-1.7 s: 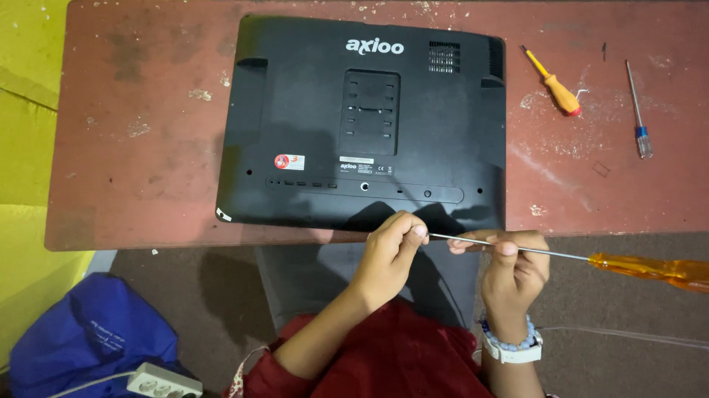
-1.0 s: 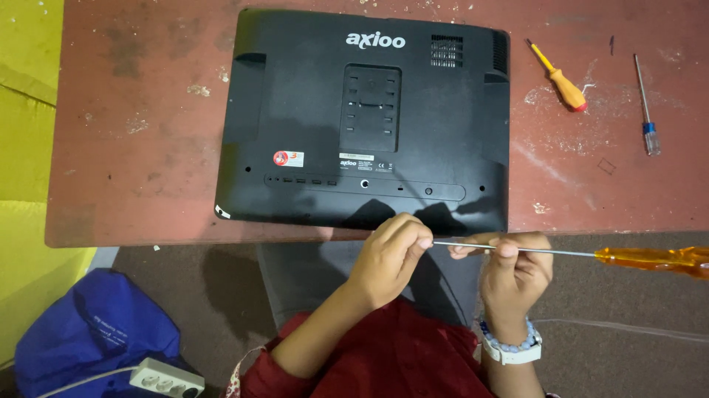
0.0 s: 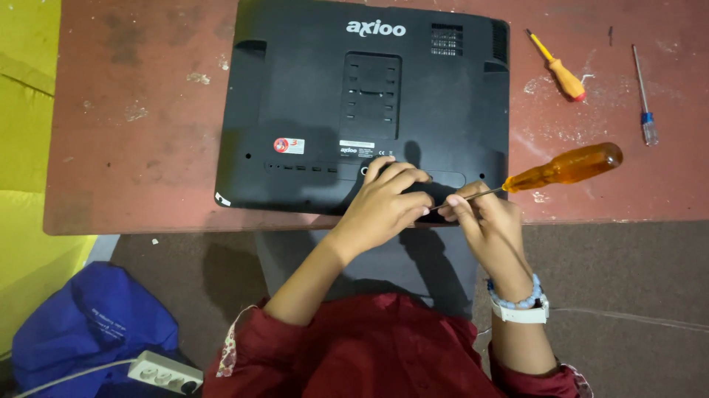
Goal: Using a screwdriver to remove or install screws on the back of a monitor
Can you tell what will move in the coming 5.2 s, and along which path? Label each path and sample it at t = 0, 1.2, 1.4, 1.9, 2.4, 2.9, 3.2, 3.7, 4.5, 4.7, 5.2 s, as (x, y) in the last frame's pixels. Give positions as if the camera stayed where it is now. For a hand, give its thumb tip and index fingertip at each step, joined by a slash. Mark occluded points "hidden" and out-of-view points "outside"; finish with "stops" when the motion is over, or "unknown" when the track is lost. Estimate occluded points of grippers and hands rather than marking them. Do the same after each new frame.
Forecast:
long screwdriver with translucent orange handle: (521, 181) (190, 139) (191, 143) (201, 148) (199, 154) (200, 154) (174, 159) (196, 155) (214, 189) (218, 182) (533, 210)
left hand: (428, 210)/(424, 206) (208, 203)/(207, 199) (213, 203)/(211, 200) (220, 202)/(217, 203) (221, 197)/(220, 196) (223, 195)/(216, 190) (212, 193)/(212, 188) (219, 189)/(215, 189) (113, 159)/(99, 157) (117, 160)/(112, 163) (234, 206)/(243, 212)
right hand: (448, 198)/(451, 206) (180, 192)/(197, 191) (183, 191)/(200, 191) (194, 191)/(210, 188) (174, 195)/(177, 191) (179, 188)/(187, 183) (158, 190)/(162, 185) (171, 182)/(177, 183) (197, 201)/(201, 197) (198, 200)/(202, 194) (488, 208)/(478, 198)

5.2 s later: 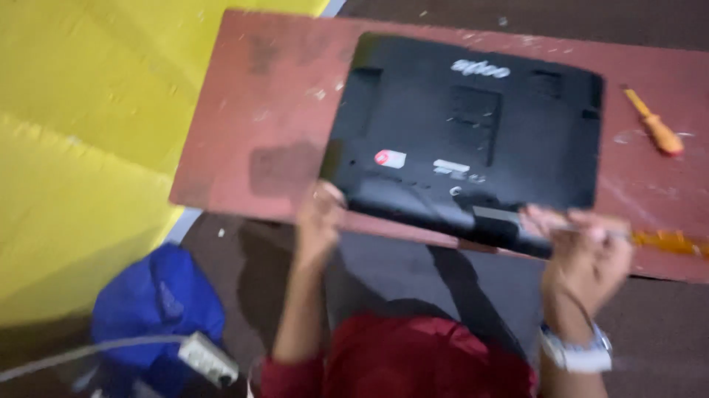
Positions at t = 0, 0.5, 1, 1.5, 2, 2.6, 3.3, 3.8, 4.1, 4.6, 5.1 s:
long screwdriver with translucent orange handle: (642, 238) outside (690, 311) (702, 293) outside (600, 246) (561, 221) (572, 217) (559, 228) (567, 248) (683, 262)
left hand: (330, 198)/(336, 205) (504, 235)/(502, 252) (503, 229)/(502, 245) (512, 237)/(513, 251) (527, 232)/(543, 220) (497, 209)/(508, 205) (519, 236)/(521, 222) (503, 209)/(511, 206) (460, 183)/(467, 183) (453, 191)/(452, 180) (430, 187)/(407, 170)
right hand: (594, 229)/(579, 222) (657, 308)/(629, 293) (630, 285)/(614, 272) (646, 274)/(623, 267) (647, 267)/(614, 262) (543, 227)/(539, 228) (520, 216)/(533, 217) (519, 221)/(543, 197) (522, 231)/(528, 223) (517, 243)/(538, 252) (625, 240)/(614, 245)

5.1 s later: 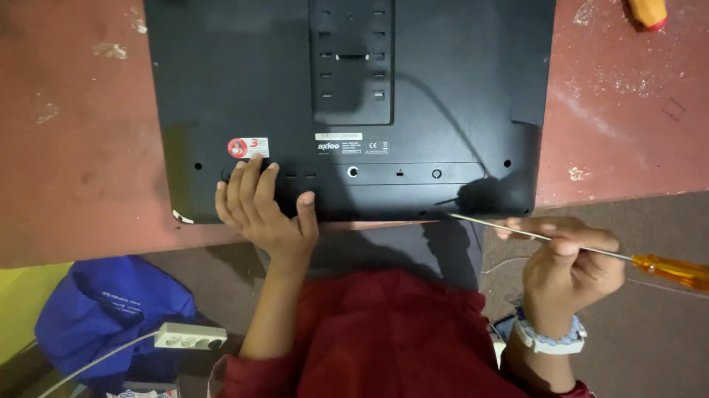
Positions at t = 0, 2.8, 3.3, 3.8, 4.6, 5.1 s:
long screwdriver with translucent orange handle: (637, 261) outside (694, 229) (613, 237) (588, 199) (583, 198)
right hand: (564, 233)/(553, 227) (708, 230)/outside (630, 228)/(632, 216) (592, 242)/(565, 239) (538, 198)/(532, 197) (530, 202)/(516, 190)

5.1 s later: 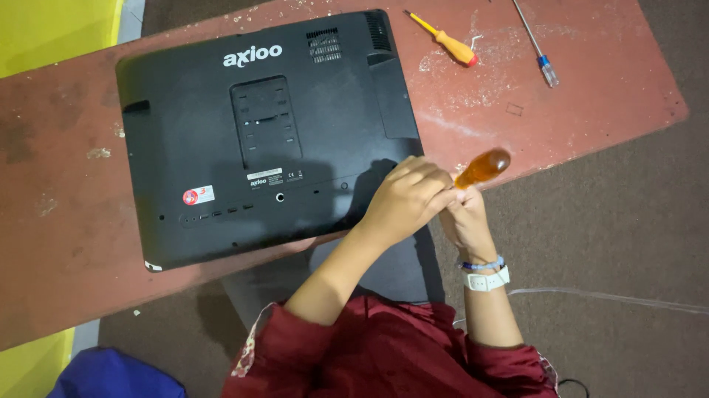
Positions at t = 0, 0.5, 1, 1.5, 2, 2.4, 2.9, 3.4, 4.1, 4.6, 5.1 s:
long screwdriver with translucent orange handle: (465, 179) (465, 175) (471, 173) (483, 169) (488, 183) (488, 140) (490, 135) (481, 121) (465, 148) (429, 194) (384, 45)
left hand: (461, 192)/(455, 185) (478, 212)/(483, 119) (513, 181)/(531, 170) (478, 166)/(520, 167) (509, 194)/(514, 179) (486, 126)/(526, 144) (487, 123)/(537, 129) (493, 125)/(514, 128) (473, 164)/(481, 132) (444, 167)/(441, 168) (364, 113)/(368, 116)
right hand: (442, 198)/(432, 193) (437, 204)/(435, 202) (502, 144)/(503, 131) (523, 82)/(579, 64) (521, 86)/(574, 69) (522, 85)/(575, 68) (523, 86)/(575, 72) (521, 88)/(572, 73) (519, 88)/(570, 72) (521, 87)/(572, 71) (523, 85)/(575, 68)

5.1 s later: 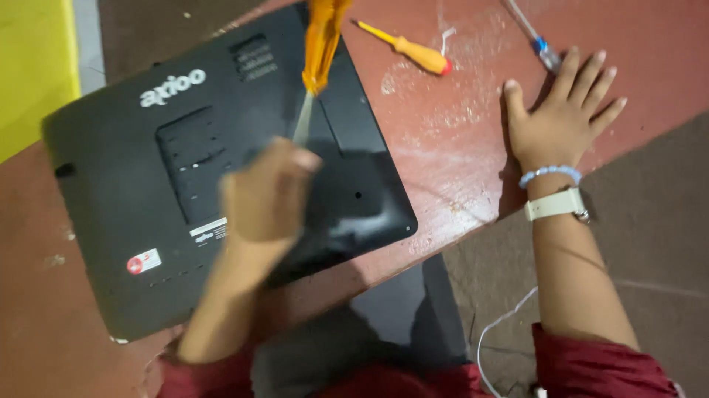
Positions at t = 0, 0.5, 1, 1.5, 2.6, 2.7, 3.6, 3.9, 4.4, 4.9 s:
long screwdriver with translucent orange handle: (315, 80) (229, 142) (223, 147) stops
yellow screwdriver with red cap: (409, 50) (409, 50) (397, 56) (391, 206) (398, 209) (405, 218) (407, 236) (425, 214) (416, 221) (412, 216)
left hand: (306, 171)/(310, 176) (257, 174)/(213, 159) (460, 83)/(469, 62) (406, 214)/(403, 191) (426, 233)/(406, 207) (415, 231)/(422, 197) (435, 250)/(404, 234) (449, 227)/(418, 220) (421, 234)/(421, 204) (416, 225)/(415, 203)
right hand: (509, 84)/(577, 47) (512, 87)/(581, 53) (509, 89)/(575, 54) (508, 84)/(585, 47) (511, 85)/(528, 110) (512, 85)/(528, 111) (512, 85)/(529, 108) (517, 124)/(512, 115) (406, 238)/(401, 219) (417, 232)/(415, 204)

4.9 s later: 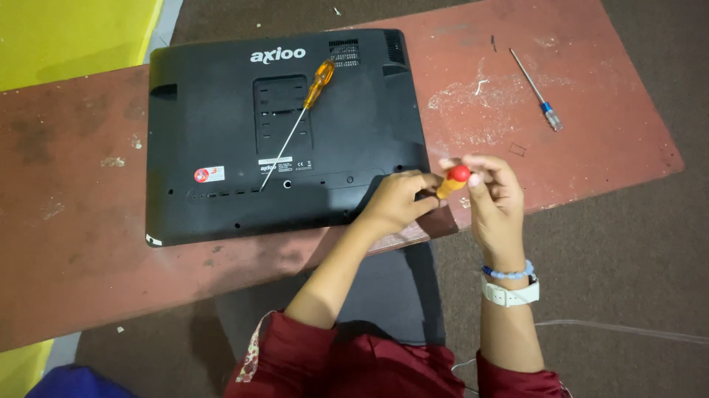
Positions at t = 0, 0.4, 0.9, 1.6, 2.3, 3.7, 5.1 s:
long screwdriver with translucent orange handle: (306, 108) (306, 108) (306, 108) (400, 111) (455, 180) (468, 167) (521, 164)
yellow screwdriver with red cap: (449, 186) (449, 191) (524, 154) (507, 137) (507, 139) (497, 143) (497, 143)
left hand: (442, 203)/(444, 187) (437, 207)/(439, 191) (359, 159)/(362, 141) (415, 152)/(413, 153) (447, 196)/(433, 193) (443, 200)/(435, 193) (414, 194)/(425, 183)
right hand: (465, 178)/(466, 160) (452, 190)/(447, 154) (540, 151)/(545, 135) (475, 135)/(486, 117) (477, 135)/(488, 117) (434, 182)/(438, 177) (485, 174)/(479, 179)

